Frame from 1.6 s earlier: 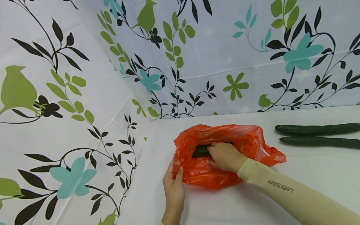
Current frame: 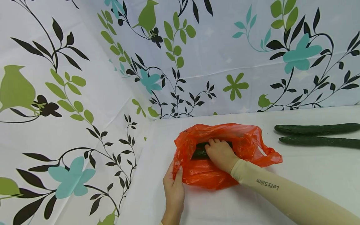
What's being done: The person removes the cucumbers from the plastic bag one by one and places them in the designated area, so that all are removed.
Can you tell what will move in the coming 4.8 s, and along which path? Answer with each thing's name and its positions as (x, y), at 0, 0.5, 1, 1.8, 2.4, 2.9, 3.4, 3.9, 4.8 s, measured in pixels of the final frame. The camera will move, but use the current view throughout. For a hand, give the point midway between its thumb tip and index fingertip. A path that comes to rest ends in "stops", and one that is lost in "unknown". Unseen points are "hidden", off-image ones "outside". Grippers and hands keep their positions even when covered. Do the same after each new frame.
dark green cucumber: (204, 153) (204, 154) (205, 155) (209, 155) (211, 153) (212, 152) (213, 139) (235, 113) (311, 97)
right hand: (207, 153) (207, 152) (208, 154) (212, 155) (220, 152) (215, 152) (214, 144) (230, 124) (300, 104)

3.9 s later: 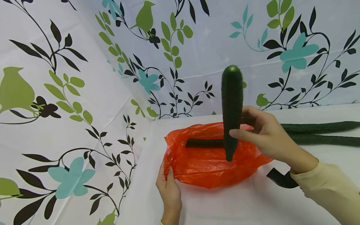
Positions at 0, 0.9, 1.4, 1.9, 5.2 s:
dark green cucumber: (232, 112) (306, 96) (307, 115) (309, 125) hidden
right hand: (227, 123) (296, 103) (311, 118) (322, 124) unknown

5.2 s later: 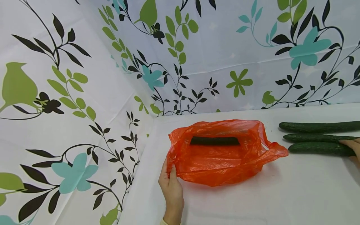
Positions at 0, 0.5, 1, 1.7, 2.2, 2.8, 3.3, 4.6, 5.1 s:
thick dark green cucumber: (215, 141) (215, 141) (215, 141) (215, 141) (215, 141) (215, 141) (215, 141) (204, 140) (207, 140)

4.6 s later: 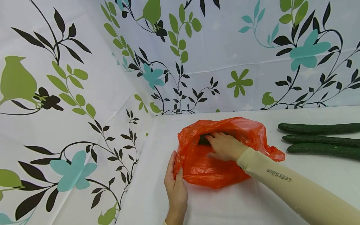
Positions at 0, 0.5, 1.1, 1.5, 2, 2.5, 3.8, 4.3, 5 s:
thick dark green cucumber: (205, 140) (207, 139) (207, 139) (207, 139) (206, 140) (206, 142) (206, 152) (207, 151) (205, 150)
left hand: (174, 157) (176, 156) (178, 156) (178, 156) (178, 156) (177, 156) (167, 157) (165, 157) (169, 156)
right hand: (204, 146) (209, 145) (211, 142) (211, 139) (211, 139) (213, 143) (211, 151) (215, 150) (208, 151)

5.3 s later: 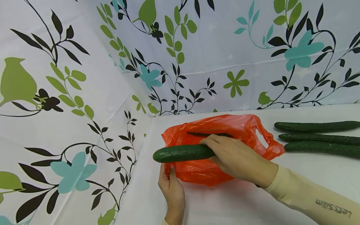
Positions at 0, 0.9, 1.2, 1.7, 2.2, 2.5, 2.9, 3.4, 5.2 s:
thick dark green cucumber: (197, 152) (196, 141) (206, 124) (240, 111) (278, 116) (293, 122) (305, 128) (311, 142) (321, 156)
right hand: (202, 153) (201, 146) (211, 133) (244, 121) (277, 123) (295, 127) (313, 131) (328, 138) (340, 159)

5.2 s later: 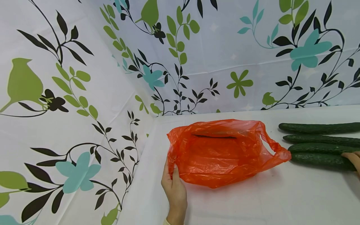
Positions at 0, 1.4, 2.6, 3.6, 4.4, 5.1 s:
left hand: (169, 157) (169, 157) (171, 157) (177, 159) stops

